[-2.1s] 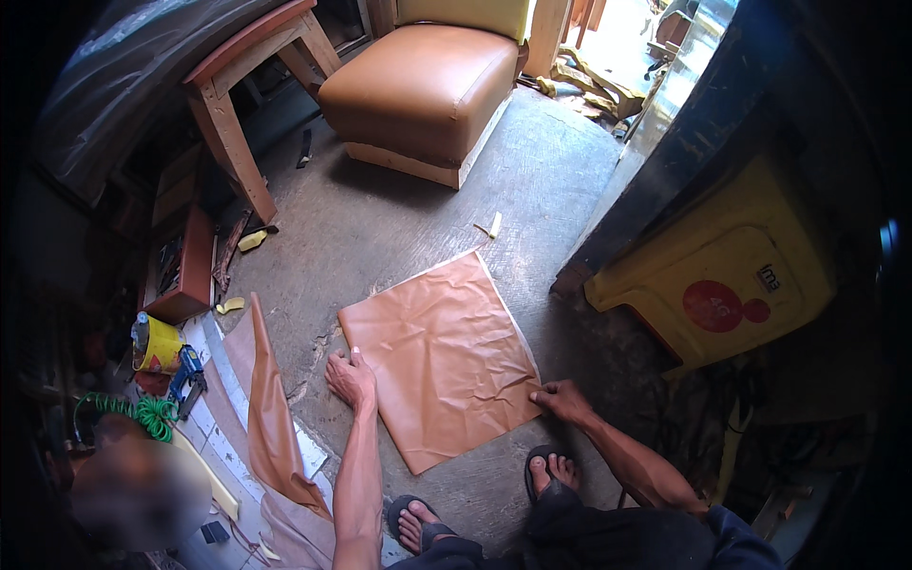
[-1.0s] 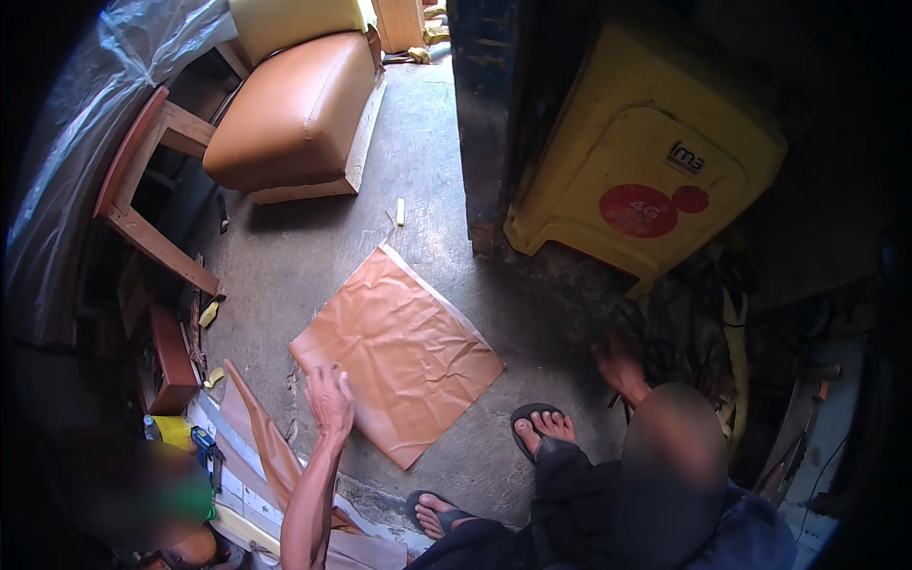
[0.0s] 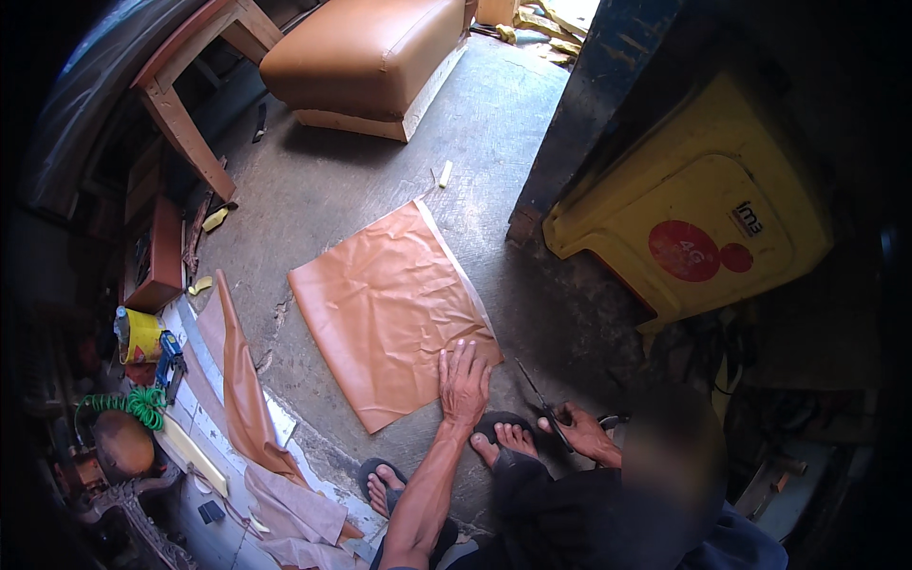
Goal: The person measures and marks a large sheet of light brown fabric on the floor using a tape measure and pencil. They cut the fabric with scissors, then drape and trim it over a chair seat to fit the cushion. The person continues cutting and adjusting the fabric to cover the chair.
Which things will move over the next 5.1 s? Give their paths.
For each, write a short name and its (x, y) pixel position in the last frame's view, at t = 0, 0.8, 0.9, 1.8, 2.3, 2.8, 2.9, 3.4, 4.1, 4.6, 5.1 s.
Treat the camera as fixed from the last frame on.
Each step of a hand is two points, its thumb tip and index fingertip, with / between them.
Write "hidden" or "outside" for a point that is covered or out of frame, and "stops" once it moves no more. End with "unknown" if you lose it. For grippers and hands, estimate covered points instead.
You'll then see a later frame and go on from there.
black scissors: (544, 408) (523, 398) (523, 397) (520, 395) (515, 391) (509, 388) (508, 388) (502, 381) (501, 377) (500, 371) (499, 365)
right hand: (541, 422)/(560, 410) (515, 408)/(535, 409) (514, 406)/(534, 407) (513, 405)/(530, 408) (506, 400)/(527, 404) (501, 394)/(521, 398) (499, 393)/(519, 395) (493, 389)/(514, 394) (491, 385)/(514, 387) (490, 380)/(512, 382) (488, 373)/(508, 380)

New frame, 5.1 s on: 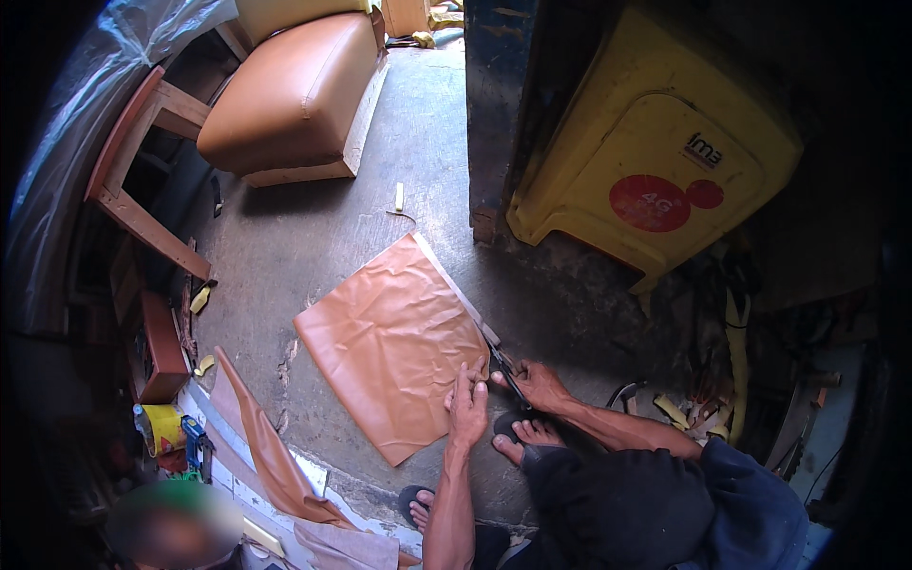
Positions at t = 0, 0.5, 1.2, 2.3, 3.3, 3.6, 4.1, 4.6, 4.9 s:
light brown fabric sheet: (395, 346) (394, 346) (395, 346) (395, 353) (396, 359) (395, 360) (396, 363) stops
black scissors: (503, 366) (498, 356) (485, 347) (476, 335) (470, 320) (469, 321) (471, 312) stops
left hand: (482, 385)/(479, 374) (473, 384)/(476, 382) (467, 391)/(468, 389) (459, 406)/(458, 404) (448, 423)/(446, 420) (446, 428)/(444, 425) (440, 435)/(438, 433) (444, 439)/(441, 435) (437, 442)/(433, 438)
right hand: (493, 378)/(517, 378) (485, 365)/(507, 370) (473, 351)/(495, 361) (466, 336)/(486, 357) (460, 328)/(478, 343) (459, 324)/(477, 340) (459, 317)/(481, 339) (460, 312)/(483, 334) (459, 311)/(483, 329)

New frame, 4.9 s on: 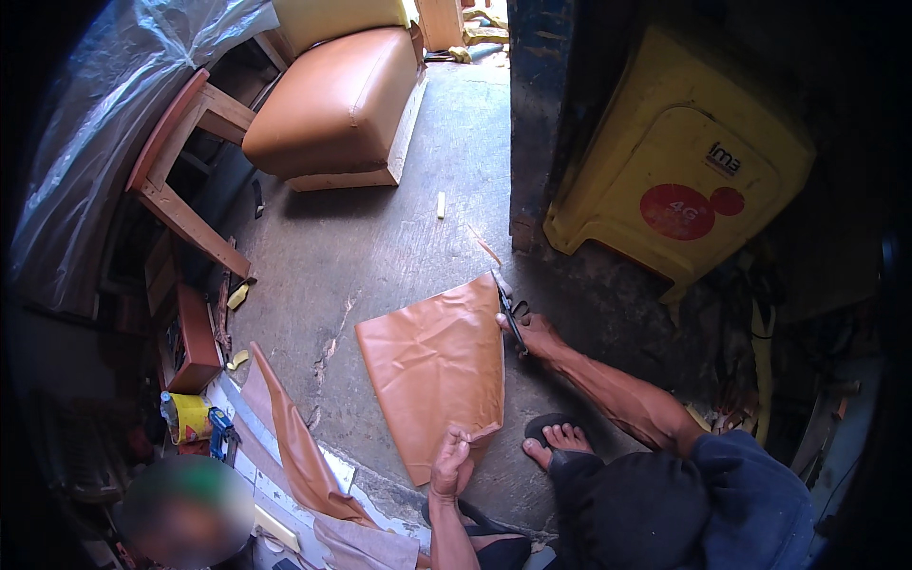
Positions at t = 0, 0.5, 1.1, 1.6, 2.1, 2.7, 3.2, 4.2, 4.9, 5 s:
light brown fabric sheet: (435, 370) (404, 391) (263, 478) (240, 394) (232, 209) (361, 184) (356, 263) (262, 134) (325, 122) (326, 122)
black scissors: (509, 312) (611, 326) hidden hidden hidden hidden hidden hidden hidden hidden
chair with brown seat and yellow foam back: (338, 97) (338, 97) (338, 97) (338, 97) (338, 97) (344, 68) (328, 109) (304, 66) (344, 112) (346, 113)
left hand: (468, 442)/(465, 438) (340, 447)/(337, 441) (221, 503)/(222, 498) (192, 309)/(197, 312) (212, 227)/(216, 226) (262, 124)/(265, 144) (262, 225)/(255, 223) outside (272, 199)/(260, 198) (273, 203)/(260, 201)
right hand: (496, 317)/(518, 336) (602, 322)/(611, 317) (587, 346)/(600, 333) (358, 188)/(368, 174) (249, 245)/(249, 226) (384, 128)/(386, 123) (420, 229)/(429, 217) (448, 211)/(450, 206) (436, 162)/(466, 164) (448, 180)/(475, 195)

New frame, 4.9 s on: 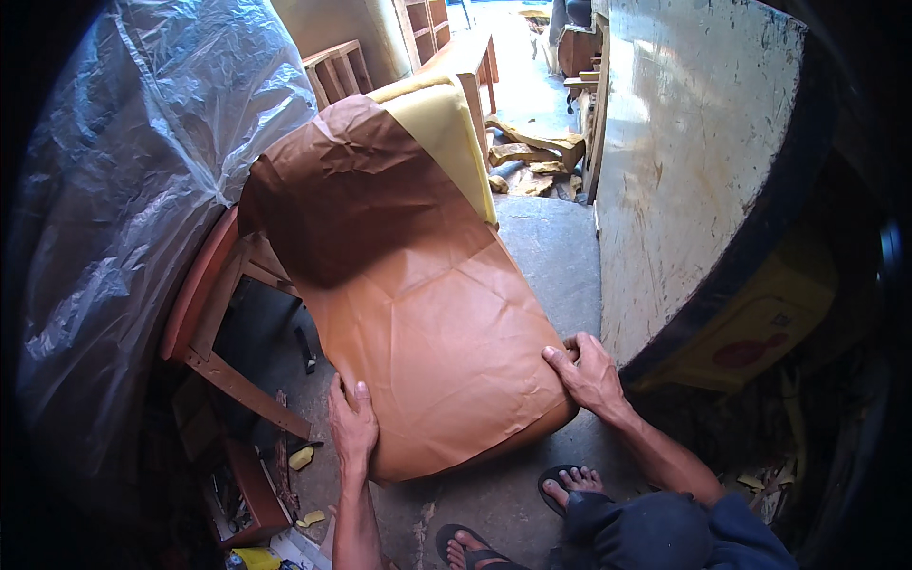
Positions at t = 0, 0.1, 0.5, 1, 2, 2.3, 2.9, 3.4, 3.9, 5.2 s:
light brown fabric sheet: (413, 299) (415, 300) (440, 362) (431, 374) (432, 343) (437, 344) (442, 349) (444, 353) (439, 345) (439, 353)
left hand: (360, 384)/(336, 375) (363, 389)/(338, 379) (371, 431)/(332, 408) (324, 353)/(310, 352) (363, 389)/(340, 379) (342, 398)/(338, 401) (349, 396)/(353, 404) (344, 396)/(345, 400) (426, 359)/(397, 330) (323, 284)/(309, 289)
right hand: (551, 351)/(570, 344) (563, 367)/(582, 372) (583, 407)/(594, 385) (467, 378)/(466, 360) (520, 321)/(537, 297) (534, 314)/(547, 311) (550, 305)/(561, 316) (557, 304)/(563, 305) (441, 308)/(443, 277) (446, 251)/(445, 227)

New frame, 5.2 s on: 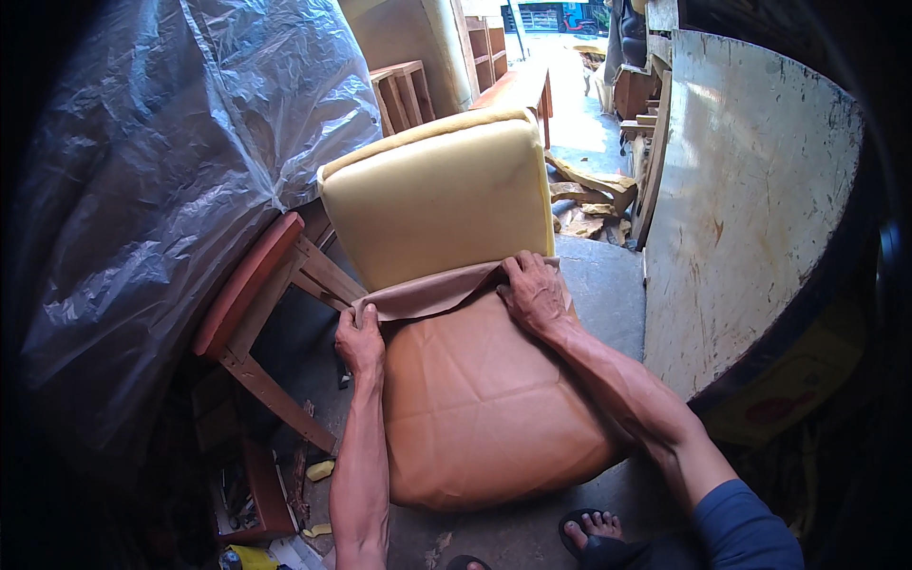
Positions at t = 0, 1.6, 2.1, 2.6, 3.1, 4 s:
light brown fabric sheet: (482, 388) (484, 405) (501, 389) (503, 392) (514, 386) (496, 393)
left hand: (373, 304)/(357, 307) (421, 390)/(389, 359) (435, 505)/(428, 493) (423, 498)/(421, 490) (430, 493)/(427, 481) (450, 335)/(434, 312)
right hand: (502, 287)/(504, 263) (569, 362)/(583, 311) (616, 458)/(618, 447) (614, 452)/(616, 450) (639, 433)/(645, 434) (502, 300)/(507, 279)

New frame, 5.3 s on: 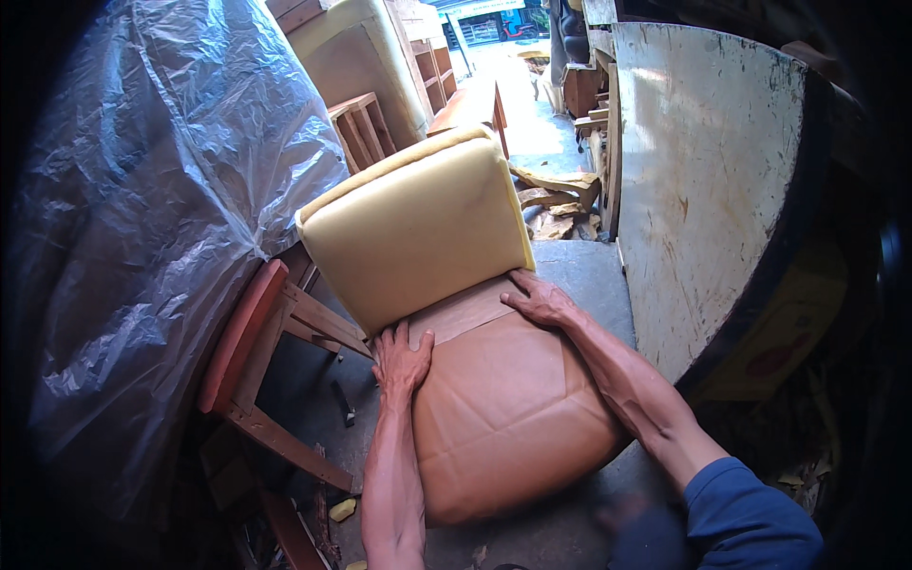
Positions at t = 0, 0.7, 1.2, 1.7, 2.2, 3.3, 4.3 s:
light brown fabric sheet: (499, 399) (469, 434) stops
left hand: (429, 333)/(401, 321) (406, 359)/(393, 336) (525, 370)/(518, 338) (531, 368)/(532, 334) (536, 351)/(534, 327) stops
right hand: (502, 297)/(516, 272) (533, 336)/(545, 334) (534, 326)/(536, 335) (615, 486)/(615, 478) (592, 521)/(600, 509) (573, 386)/(582, 386) (571, 383)/(583, 383)

